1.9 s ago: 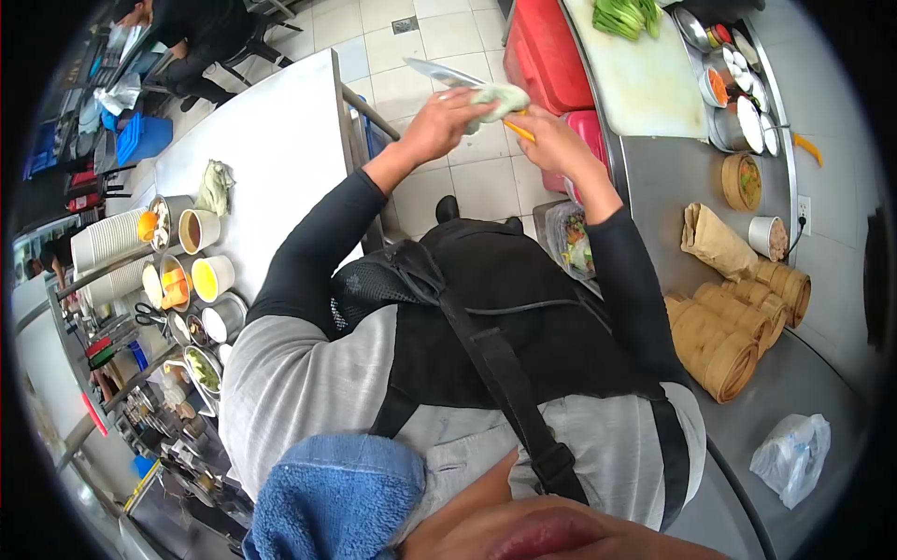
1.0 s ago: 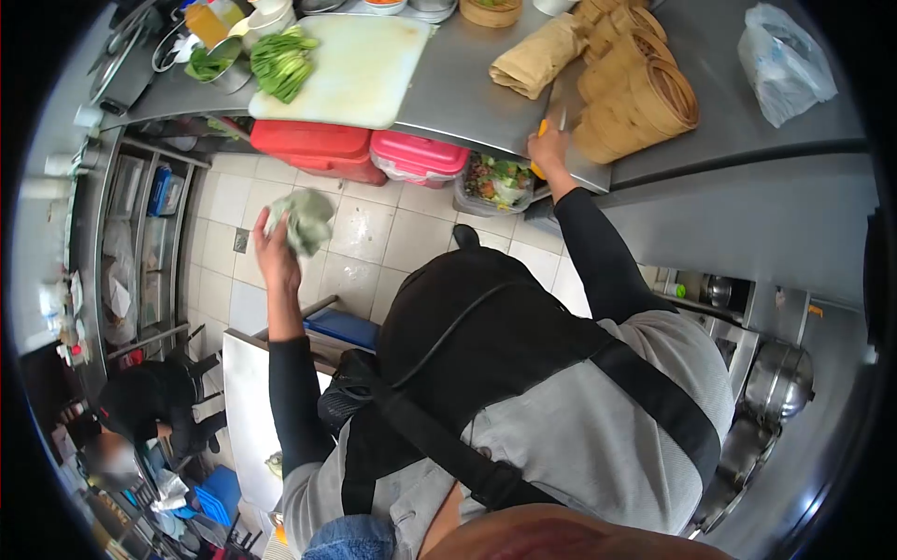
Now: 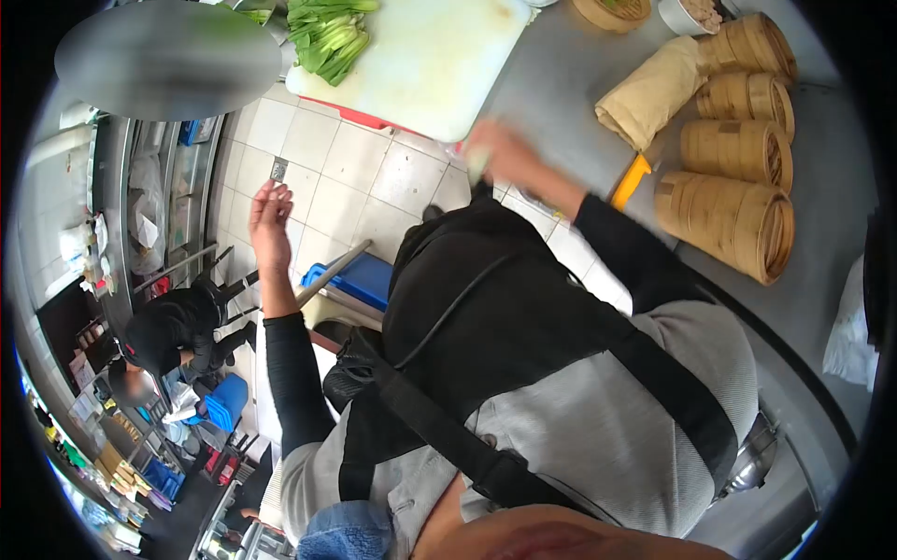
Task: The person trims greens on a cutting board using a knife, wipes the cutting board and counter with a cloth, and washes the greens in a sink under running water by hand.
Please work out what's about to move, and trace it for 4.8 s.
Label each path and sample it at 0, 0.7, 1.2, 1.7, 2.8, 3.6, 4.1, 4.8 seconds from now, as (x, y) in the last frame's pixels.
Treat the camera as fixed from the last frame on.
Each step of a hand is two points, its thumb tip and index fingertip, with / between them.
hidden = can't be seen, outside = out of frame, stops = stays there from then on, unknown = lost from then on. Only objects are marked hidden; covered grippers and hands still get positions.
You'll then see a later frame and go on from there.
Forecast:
pale green cloth: (479, 157) (551, 97) stops
bunch of bok choy: (329, 35) (329, 35) (329, 35) (329, 35) (329, 35) (334, 50) (327, 15) (340, 172)
single bok choy piece: hidden hidden hidden hidden (347, 140) (340, 168) (342, 159) hidden
left hand: (273, 195)/(274, 182) (345, 104)/(306, 83) (351, 320)/(349, 330) (355, 329)/(351, 330) (359, 220)/(356, 212) (346, 219)/(344, 209) (346, 205)/(344, 199) (341, 225)/(341, 217)
right hand: (475, 155)/(472, 149) (479, 151)/(475, 126) (399, 184)/(392, 181) (343, 25)/(340, 20) (297, 1)/outside (335, 58)/(301, 30) (313, 18)/(310, 8) (332, 68)/(305, 35)

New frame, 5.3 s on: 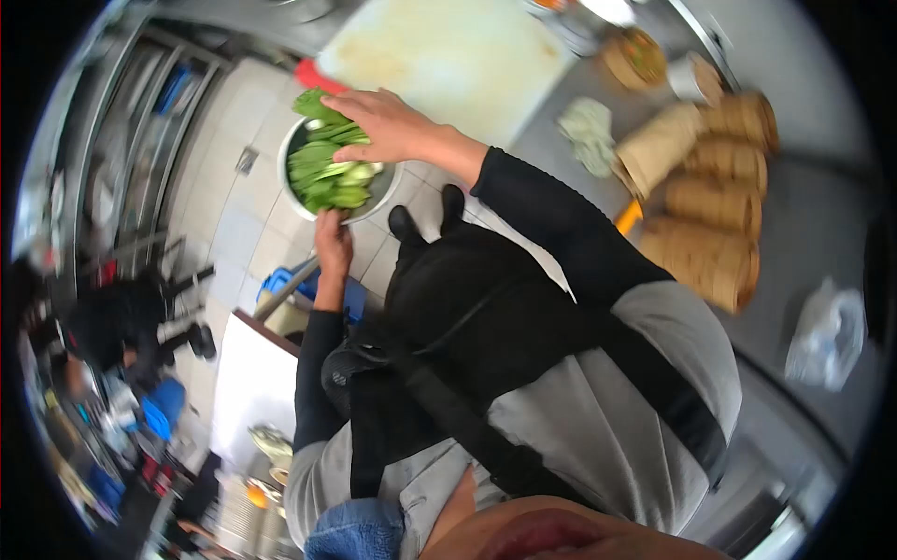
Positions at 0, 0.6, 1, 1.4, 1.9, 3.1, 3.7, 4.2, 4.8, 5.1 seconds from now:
pale green cloth: (589, 134) (614, 99) (386, 115) (331, 140) (364, 65) outside (536, 45) (488, 34) (365, 170) (501, 102)
steel mixing bowl: (338, 168) (266, 190) (189, 225) (191, 236) (194, 244) (206, 251) (202, 212) (194, 187) (261, 77) (304, 40)
bunch of bok choy: (331, 161) (268, 189) (188, 224) (191, 234) (192, 240) (201, 249) (196, 210) (188, 186) (255, 76) (297, 40)
left hand: (339, 227)/(344, 215) (294, 255)/(295, 246) (236, 284)/(231, 276) (238, 285)/(236, 282) (242, 292)/(238, 282) (247, 295)/(243, 290) (232, 279)/(229, 271) (215, 258)/(213, 253) (246, 155)/(244, 151) (272, 118)/(271, 115)
right hand: (343, 154)/(330, 99) (614, 103)/(615, 78) (399, 126)/(380, 104) (357, 117)/(337, 110) (370, 71)/(354, 66) outside (526, 45)/(522, 32) (446, 45)/(440, 34) (379, 175)/(360, 170) (461, 120)/(450, 106)

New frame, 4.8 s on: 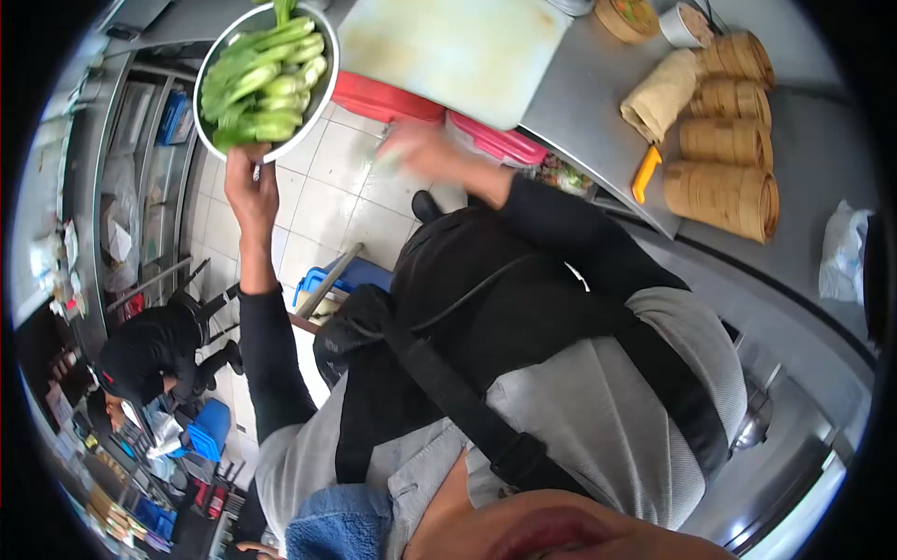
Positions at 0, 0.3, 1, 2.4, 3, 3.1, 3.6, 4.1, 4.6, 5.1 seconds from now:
yellow-handled chef's knife: (652, 161) (652, 161) (652, 161) (652, 161) (652, 161) (652, 161) (652, 161) (652, 161) (652, 161) (669, 153)
pale green cloth: (388, 154) (510, 70) (534, 176) (358, 384) (297, 424) (272, 397) (506, 440) (369, 389) (266, 382) (435, 113)
steel mixing bowl: (268, 81) (306, 37) (279, 305) (382, 442) stops
bunch of bok choy: (262, 80) (300, 37) (283, 310) (384, 449) stops
left hand: (267, 156)/(264, 151) (290, 114)/(289, 110) (344, 352)/(338, 349) (356, 390)/(343, 374) (297, 421)/(280, 423) (281, 398)/(260, 398) (513, 435)/(507, 448) (385, 385)/(363, 392) (285, 384)/(265, 390) (437, 99)/(432, 96)
right hand: (403, 157)/(384, 155) (475, 92)/(461, 80) (547, 163)/(533, 152) (457, 340)/(423, 322) (503, 224)/(498, 210) (492, 206)/(487, 194) (499, 216)/(493, 209) (498, 213)/(486, 208) (624, 183)/(623, 172) (646, 173)/(667, 163)

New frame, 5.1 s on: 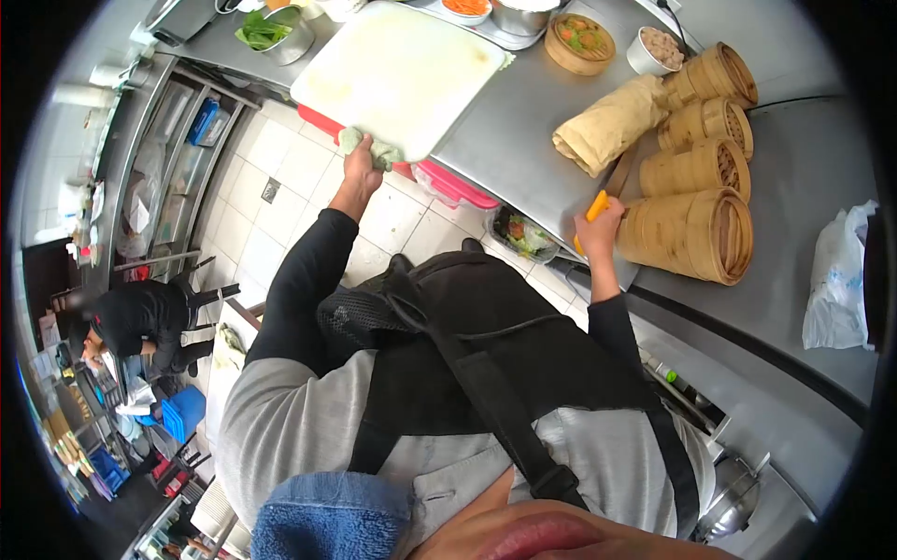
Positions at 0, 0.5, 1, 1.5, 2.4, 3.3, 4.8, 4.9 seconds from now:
yellow-handled chef's knife: (612, 186) (582, 217) (493, 108) (491, 84) (449, 59) (443, 41) (437, 131) (438, 130)
pale green cloth: (367, 147) (350, 163) (338, 215) (311, 239) (313, 280) (324, 285) (316, 236) (317, 231)
left hand: (367, 134)/(369, 132) (332, 153)/(346, 149) (323, 205)/(340, 198) (298, 233)/(310, 225) (297, 277)/(306, 267) (310, 284)/(315, 273) (304, 228)/(321, 222) (304, 222)/(321, 216)
right hand: (580, 208)/(609, 198) (579, 271)/(581, 262) (503, 117)/(506, 106) (484, 100)/(483, 86) (459, 68)/(461, 58) (449, 55)/(447, 51) (463, 150)/(463, 131) (471, 148)/(476, 130)

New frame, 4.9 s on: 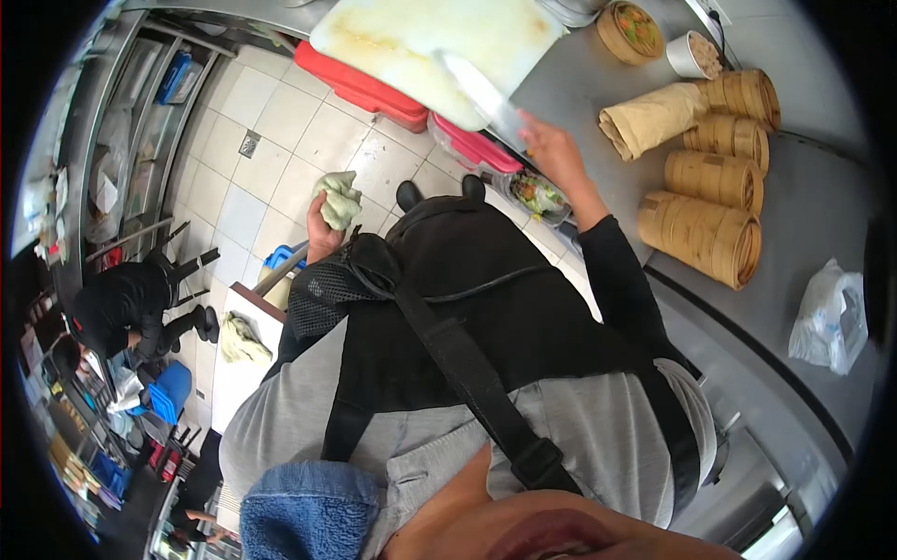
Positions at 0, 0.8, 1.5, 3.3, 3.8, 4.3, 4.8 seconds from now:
yellow-handled chef's knife: (489, 99) (509, 78) (519, 44) (539, 56) (490, 95) (492, 79) (457, 58)
pale green cloth: (338, 200) (310, 245) (255, 60) (307, 142) (401, 100) (383, 89) (365, 81)
left hand: (324, 191)/(340, 183) (287, 245)/(302, 226) (261, 67)/(260, 56) (300, 132)/(310, 128) (377, 94)/(397, 83) (355, 88)/(373, 73) (336, 80)/(354, 65)
right hand: (533, 129)/(538, 109) (515, 104)/(514, 85) (534, 70)/(533, 57) (547, 73)/(552, 59) (505, 110)/(502, 92) (505, 89)/(504, 70) (477, 76)/(473, 60)

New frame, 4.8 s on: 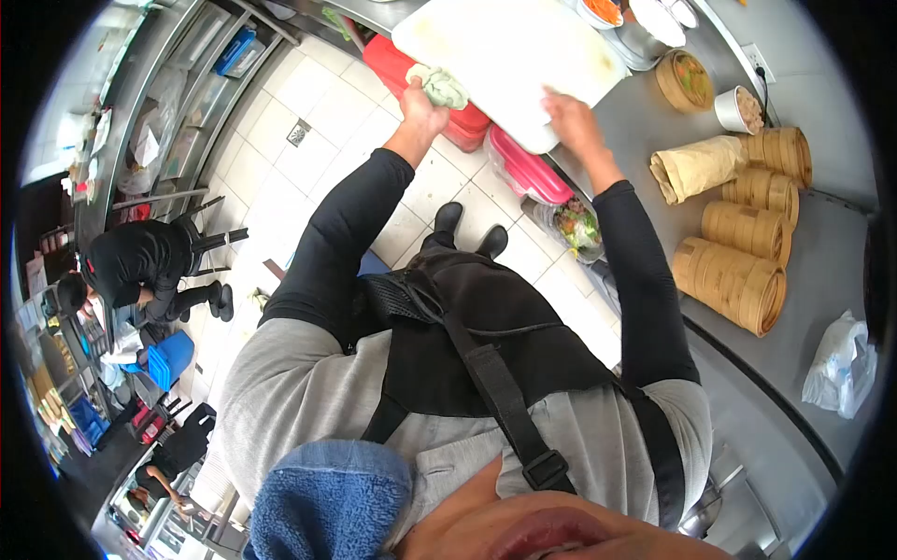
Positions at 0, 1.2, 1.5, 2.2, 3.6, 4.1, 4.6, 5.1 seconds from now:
yellow-handled chef's knife: (533, 81) (636, 196) (644, 313) (634, 309) (635, 339) (632, 366) (603, 383) (606, 401)
pale green cloth: (440, 87) (564, 196) outside (438, 93) (387, 61) (622, 187) (693, 128) (645, 204)
left hand: (413, 80)/(432, 70) (546, 197)/(565, 195) (522, 0)/outside (437, 83)/(442, 78) (379, 53)/(378, 51) (606, 208)/(628, 196) (676, 135)/(691, 137) (629, 218)/(651, 211)
right hand: (549, 102)/(547, 86) (634, 230)/(646, 220) (620, 345)/(630, 337) (613, 337)/(621, 329) (609, 365)/(617, 358) (610, 397)/(616, 388) (585, 404)/(587, 399) (586, 419)/(585, 413)

